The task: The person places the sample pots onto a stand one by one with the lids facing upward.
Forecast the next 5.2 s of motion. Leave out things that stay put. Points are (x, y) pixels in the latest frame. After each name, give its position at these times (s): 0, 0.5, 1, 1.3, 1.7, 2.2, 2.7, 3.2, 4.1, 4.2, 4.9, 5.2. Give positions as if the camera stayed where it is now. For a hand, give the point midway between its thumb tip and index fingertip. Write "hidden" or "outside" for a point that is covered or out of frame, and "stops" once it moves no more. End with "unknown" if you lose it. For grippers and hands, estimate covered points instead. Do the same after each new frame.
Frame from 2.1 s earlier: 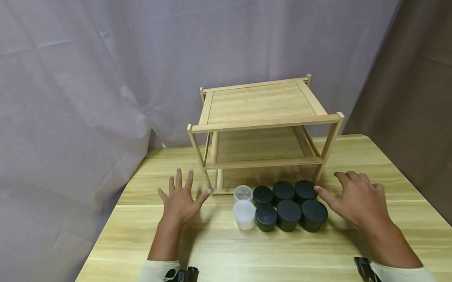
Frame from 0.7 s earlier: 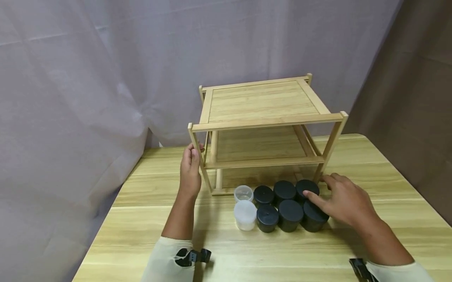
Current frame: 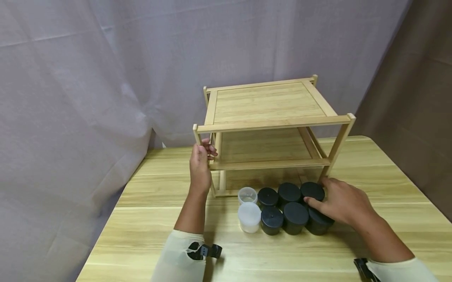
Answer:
black lidded sample pot: (311, 193) (310, 193) (311, 192) (312, 191) (314, 189) (317, 188) (319, 186) (321, 183) (326, 181) (327, 179) (329, 141) (325, 122)
left hand: (214, 143) (213, 153) stops
right hand: (318, 191) (318, 192) (319, 190) (320, 189) (321, 186) (325, 186) (327, 182) (330, 179) (339, 178) (339, 176) (345, 135) (340, 113)

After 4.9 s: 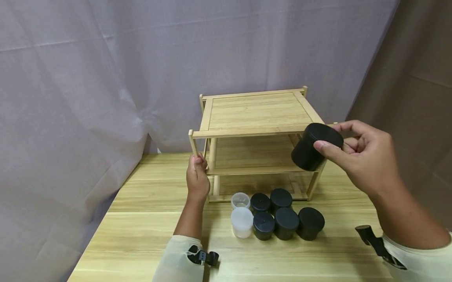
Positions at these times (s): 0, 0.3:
black lidded sample pot: (316, 146) (312, 129)
right hand: (330, 141) (326, 121)

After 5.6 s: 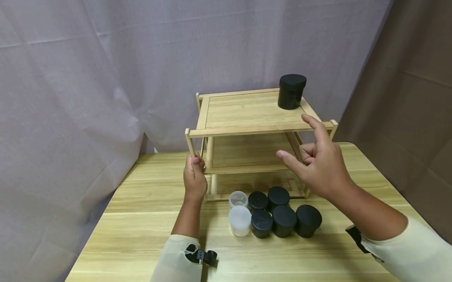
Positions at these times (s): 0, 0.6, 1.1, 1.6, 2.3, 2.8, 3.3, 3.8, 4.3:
right hand: (297, 134) (299, 155) (308, 170) (317, 179) (316, 198) (315, 206) (314, 211) (315, 214) (316, 215)

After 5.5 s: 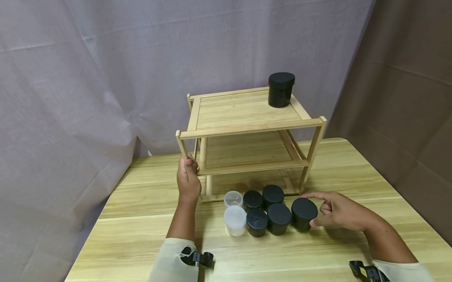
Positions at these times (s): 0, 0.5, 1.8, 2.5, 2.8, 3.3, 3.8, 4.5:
black lidded sample pot: (304, 215) (304, 205) (306, 195) (312, 189) (313, 187) (310, 180) (312, 163) (303, 129)
right hand: (310, 209) (312, 202) (314, 190) (320, 184) (321, 182) (317, 175) (319, 156) (312, 121)

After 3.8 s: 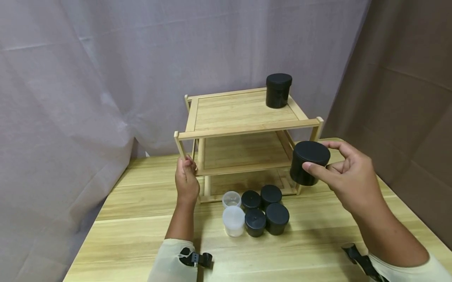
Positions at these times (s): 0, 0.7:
black lidded sample pot: (309, 163) (300, 129)
right hand: (316, 156) (309, 122)

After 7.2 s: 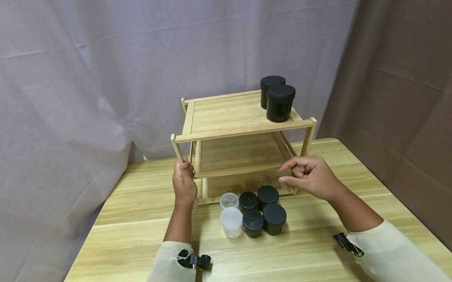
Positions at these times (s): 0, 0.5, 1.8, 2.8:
right hand: (288, 178) (285, 189) (284, 189) (281, 192)

